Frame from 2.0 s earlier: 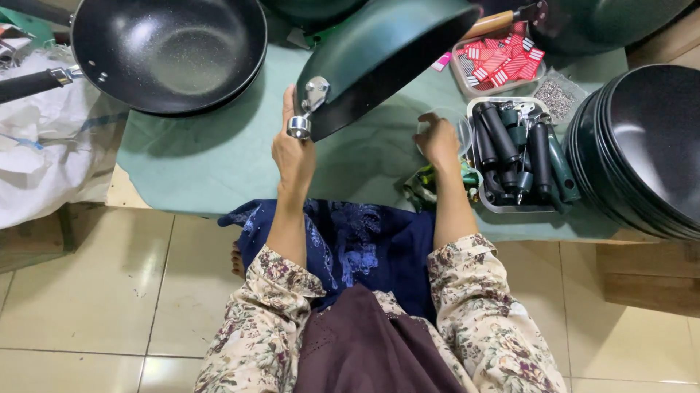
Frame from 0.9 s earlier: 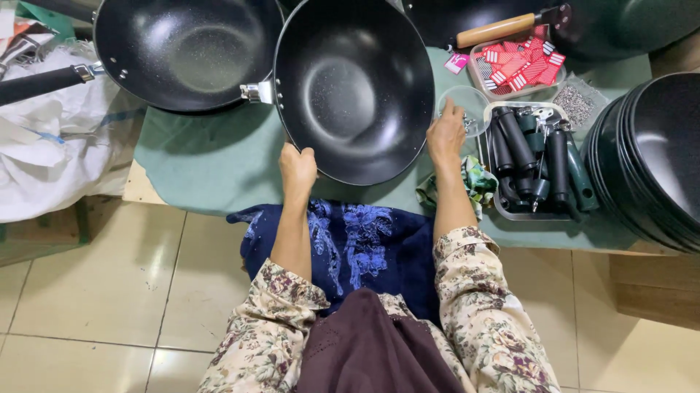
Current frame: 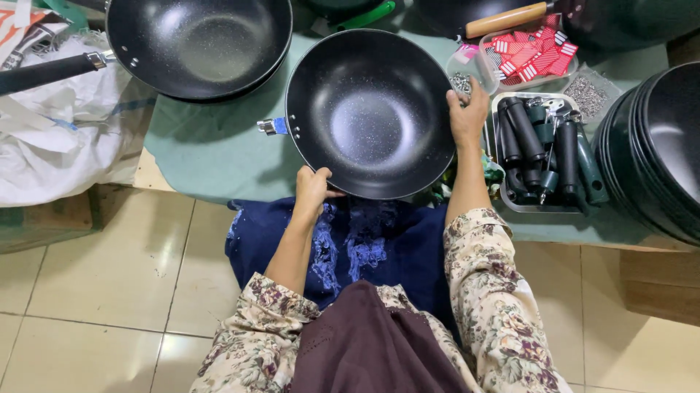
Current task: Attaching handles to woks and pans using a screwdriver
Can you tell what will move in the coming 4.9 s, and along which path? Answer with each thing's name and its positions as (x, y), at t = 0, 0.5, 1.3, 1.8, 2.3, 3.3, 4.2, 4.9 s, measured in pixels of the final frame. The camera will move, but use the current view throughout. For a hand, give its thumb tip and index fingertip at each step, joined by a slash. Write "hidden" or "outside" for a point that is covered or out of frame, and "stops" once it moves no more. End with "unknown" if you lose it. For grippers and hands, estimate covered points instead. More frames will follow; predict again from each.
black wok with bare metal handle bracket: (372, 115) (383, 113) (390, 107) stops
yellow-handled screwdriver: hidden hidden hidden hidden (493, 160) (493, 160) (502, 200) (417, 124)
green patterned cloth: (465, 181) (465, 181) (465, 181) (479, 176) (477, 178) (474, 184) (479, 178) (487, 173)
left hand: (328, 173)/(323, 171) (335, 163)/(331, 161) (350, 140)/(350, 115) (458, 161)/(479, 152) (479, 189)/(485, 180) (468, 191)/(479, 182) (477, 190)/(483, 174) (407, 110)/(412, 99)
right hand: (448, 92)/(472, 76) (467, 109)/(467, 88) (497, 112)/(496, 105) (517, 166)/(518, 159) (494, 197)/(493, 195) (492, 186)/(482, 196) (508, 202)/(499, 209) (440, 162)/(444, 143)

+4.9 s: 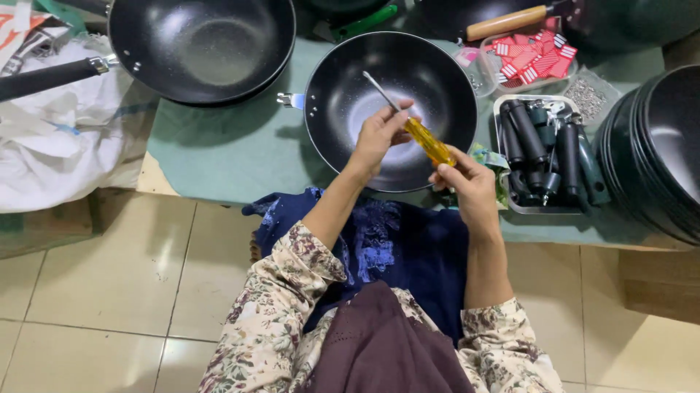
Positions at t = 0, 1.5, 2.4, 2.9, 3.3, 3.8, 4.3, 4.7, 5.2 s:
yellow-handled screwdriver: (416, 128) (365, 104) (364, 100) stops
left hand: (406, 114)/(410, 103) (303, 91)/(303, 100) stops
right hand: (439, 167)/(442, 148) (400, 103)/(397, 97) (406, 96)/(405, 89) (404, 94)/(405, 86) (406, 95)/(406, 89) (405, 92)/(405, 86) (406, 95)/(404, 90) (405, 93)/(405, 87) (406, 93)/(408, 83)

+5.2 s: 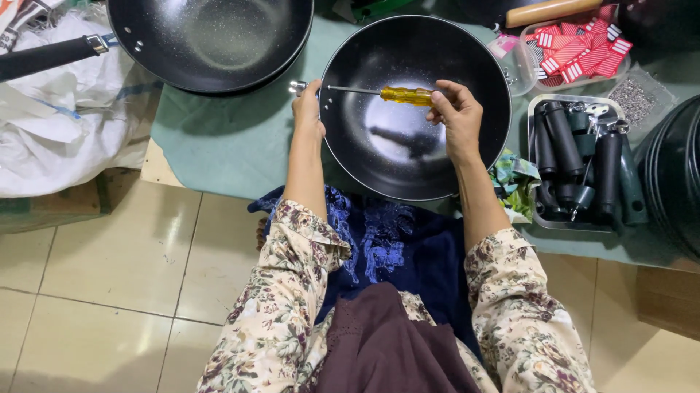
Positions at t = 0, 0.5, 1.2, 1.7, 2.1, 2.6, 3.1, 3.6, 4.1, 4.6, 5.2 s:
right hand: (435, 92)/(439, 81) (434, 97)/(438, 83) (430, 99)/(432, 87) (434, 96)/(436, 85) (432, 96)/(434, 85) (433, 103)/(430, 87) (429, 104)/(423, 99) (429, 104)/(427, 90) (430, 99)/(434, 90) (429, 101)/(429, 94) (422, 109)/(427, 94)

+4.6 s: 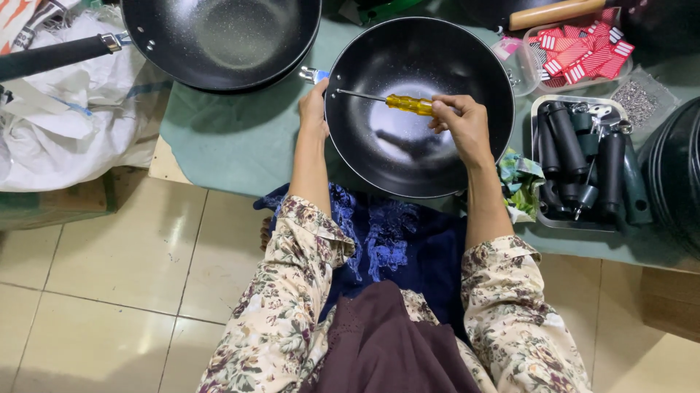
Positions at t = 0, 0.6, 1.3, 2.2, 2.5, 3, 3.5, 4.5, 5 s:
left hand: (329, 77)/(331, 87) (330, 77)/(331, 87) (326, 79)/(324, 88) (327, 87)/(321, 91) (325, 90)/(320, 93) stops

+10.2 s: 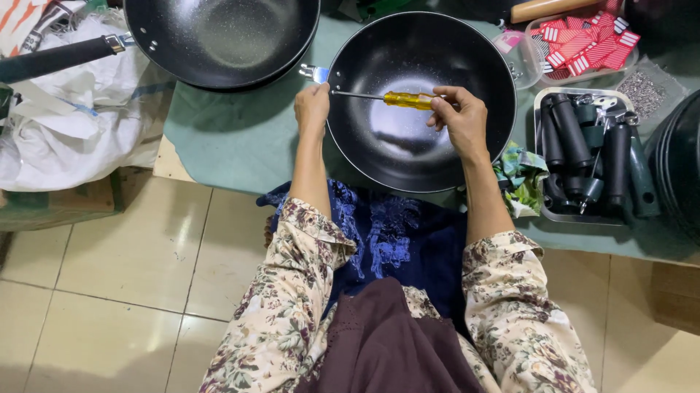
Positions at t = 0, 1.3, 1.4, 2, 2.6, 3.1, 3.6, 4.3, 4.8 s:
right hand: (436, 100)/(435, 90) (435, 102)/(430, 96) (435, 105)/(428, 98) (432, 112)/(431, 98) (430, 112)/(428, 92) (429, 109)/(427, 97) (430, 109)/(424, 103) (422, 112)/(419, 102) (425, 107)/(424, 96)

